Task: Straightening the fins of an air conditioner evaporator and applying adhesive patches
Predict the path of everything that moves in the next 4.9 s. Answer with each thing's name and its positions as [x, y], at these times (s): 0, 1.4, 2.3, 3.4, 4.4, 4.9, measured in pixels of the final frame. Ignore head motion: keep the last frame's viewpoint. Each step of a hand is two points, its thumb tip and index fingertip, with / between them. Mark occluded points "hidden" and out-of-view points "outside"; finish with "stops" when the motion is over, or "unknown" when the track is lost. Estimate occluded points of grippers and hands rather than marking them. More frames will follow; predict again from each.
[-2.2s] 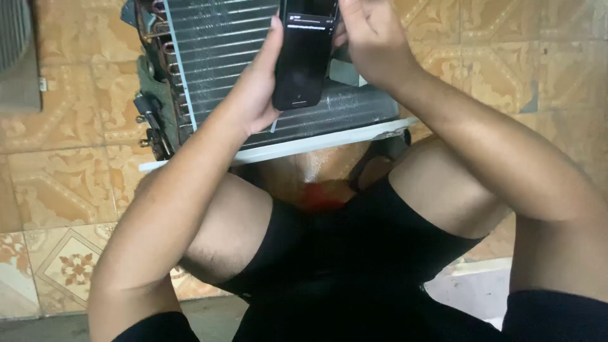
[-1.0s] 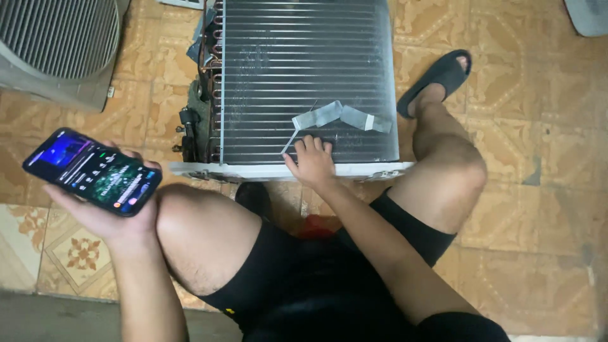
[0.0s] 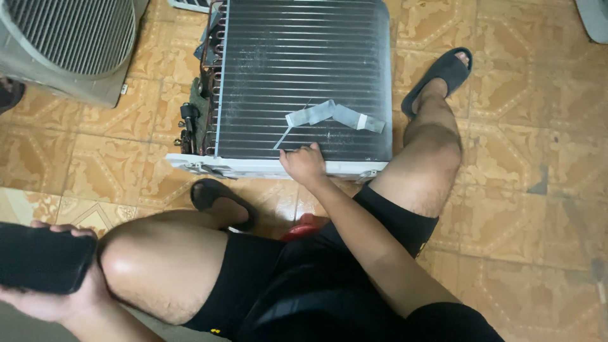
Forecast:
bent grey metal strip: [311, 114] [311, 114] [311, 114] [317, 116] [324, 119] [324, 119]
grey metal strip with white band: [358, 120] [358, 120] [358, 120] [352, 121] [344, 129] [327, 130]
left hand: outside/[24, 226] [165, 272]/[171, 262] [168, 260]/[170, 252] [293, 105]/[300, 97] [312, 123]/[313, 109] [313, 123]/[315, 109]
right hand: [283, 152]/[295, 165] [273, 146]/[285, 160] [272, 152]/[286, 163] [349, 122]/[361, 109] [356, 124]/[349, 118] [335, 129]/[330, 123]

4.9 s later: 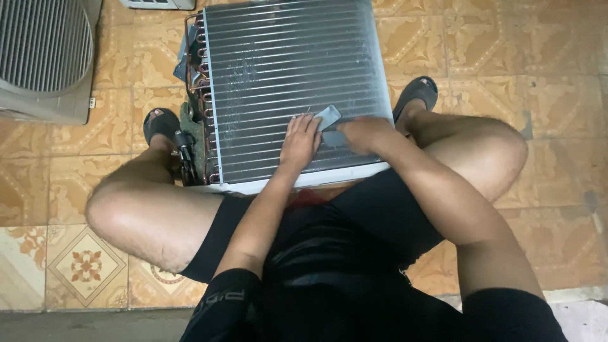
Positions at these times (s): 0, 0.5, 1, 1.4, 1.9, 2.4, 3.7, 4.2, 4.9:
bent grey metal strip: [324, 119] [323, 119] [323, 119] [323, 117] [323, 118] [323, 119] [327, 118] [321, 121] [311, 117]
left hand: [321, 133]/[320, 118] [319, 133]/[318, 118] [320, 134]/[318, 119] [321, 132]/[318, 119] [322, 133]/[317, 121] [321, 133]/[317, 123] [325, 133]/[321, 121] [320, 132]/[320, 111] [306, 123]/[311, 116]
right hand: [350, 141]/[342, 133] [362, 144]/[363, 144] [360, 138]/[361, 140] [359, 138]/[360, 142] [358, 136]/[357, 140] [358, 137]/[358, 144] [367, 144]/[368, 146] [361, 140]/[364, 147] [355, 143]/[361, 143]

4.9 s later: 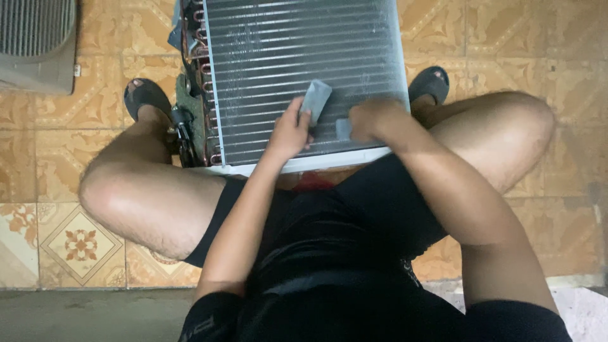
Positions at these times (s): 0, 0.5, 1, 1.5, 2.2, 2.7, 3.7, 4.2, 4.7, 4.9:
bent grey metal strip: [313, 103] [318, 117] [318, 121] [318, 128] [317, 131] [316, 129] [317, 132] [315, 127] [309, 126] [311, 129]
grey metal strip with white band: [344, 129] [345, 124] [338, 121] [337, 123] [335, 123] [336, 123] [336, 124] [328, 119] [342, 125] [332, 133]
left hand: [308, 110]/[313, 101] [309, 130]/[311, 122] [308, 133]/[304, 127] [305, 140]/[304, 132] [312, 145]/[305, 135] [317, 138]/[307, 134] [317, 141]/[308, 134] [311, 142]/[307, 132] [301, 143]/[297, 126] [300, 146]/[299, 131]
right hand: [360, 134]/[366, 134] [357, 127]/[363, 131] [352, 120]/[360, 121] [348, 123]/[357, 122] [347, 125]/[355, 125] [348, 124]/[355, 125] [346, 129]/[355, 127] [356, 126]/[349, 121] [356, 134]/[357, 134] [341, 134]/[349, 141]

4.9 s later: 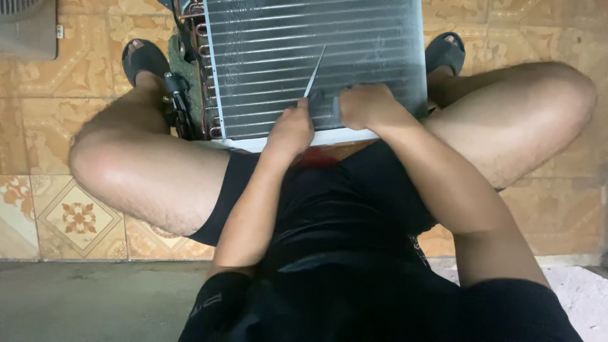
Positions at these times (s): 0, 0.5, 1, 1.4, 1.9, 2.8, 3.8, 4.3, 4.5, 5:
bent grey metal strip: [314, 103] [318, 103] [318, 102] [320, 103] [319, 106] [319, 108] [324, 114] [319, 89] [318, 74] [303, 70]
grey metal strip with white band: [337, 107] [331, 102] [334, 102] [333, 102] [333, 104] [332, 107] [337, 107] [339, 94] [340, 88] [344, 72]
left hand: [303, 120]/[302, 104] [304, 121]/[306, 102] [309, 117]/[306, 102] [309, 118]/[305, 102] [307, 121]/[308, 108] [308, 117]/[311, 110] [315, 124]/[317, 128] [314, 110]/[320, 72] [314, 98]/[315, 73] [312, 84]/[301, 59]
right hand: [347, 108]/[354, 116] [342, 99]/[349, 109] [348, 103]/[351, 111] [349, 102]/[352, 112] [346, 99]/[351, 110] [346, 102]/[350, 114] [351, 104]/[354, 112] [357, 95]/[357, 90] [357, 84]/[339, 39] [355, 78]/[347, 45]

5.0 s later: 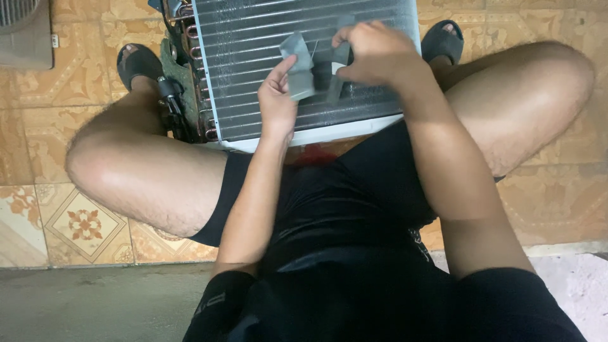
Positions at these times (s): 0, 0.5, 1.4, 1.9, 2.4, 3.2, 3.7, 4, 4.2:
bent grey metal strip: [297, 68] [278, 79] [319, 90] [320, 92] [318, 90] [310, 90] stops
grey metal strip with white band: [338, 68] [321, 58] [324, 59] [317, 60] [316, 55] [337, 50] [334, 61] stops
left hand: [306, 82]/[294, 57] [277, 72]/[283, 67] [311, 106]/[319, 83] [309, 105]/[322, 77] [307, 102]/[316, 65] [320, 89]/[322, 70] [321, 94]/[329, 86] stops
right hand: [350, 75]/[340, 42] [317, 79]/[328, 46] [341, 59]/[336, 45] [329, 72]/[329, 50] [327, 71]/[326, 51] [342, 60]/[351, 58] [338, 69]/[351, 76] stops

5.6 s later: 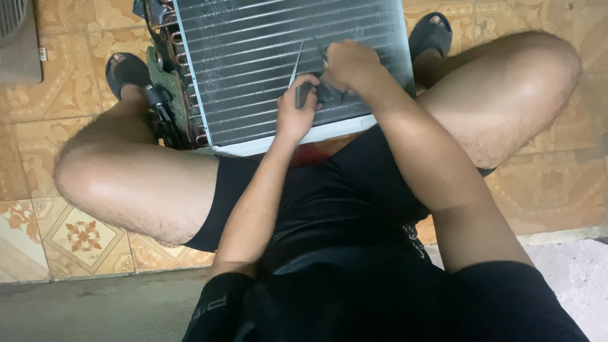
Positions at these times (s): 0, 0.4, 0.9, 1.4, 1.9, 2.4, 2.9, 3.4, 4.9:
bent grey metal strip: [302, 94] [302, 93] [306, 93] [296, 83] [300, 91] [301, 92] [301, 96] [304, 95] [306, 97]
left hand: [313, 93]/[319, 81] [313, 93]/[319, 81] [315, 92]/[320, 79] [304, 83]/[306, 72] [311, 91]/[315, 77] [311, 94]/[316, 80] [311, 93]/[315, 82] [312, 96]/[317, 81] [315, 95]/[321, 83]
right hand: [332, 73]/[343, 83] [334, 73]/[343, 84] [329, 69]/[341, 81] [342, 64]/[345, 74] [341, 77]/[344, 75] [339, 74]/[343, 76] [340, 78]/[341, 73] [326, 52]/[340, 54] [346, 69]/[347, 58]

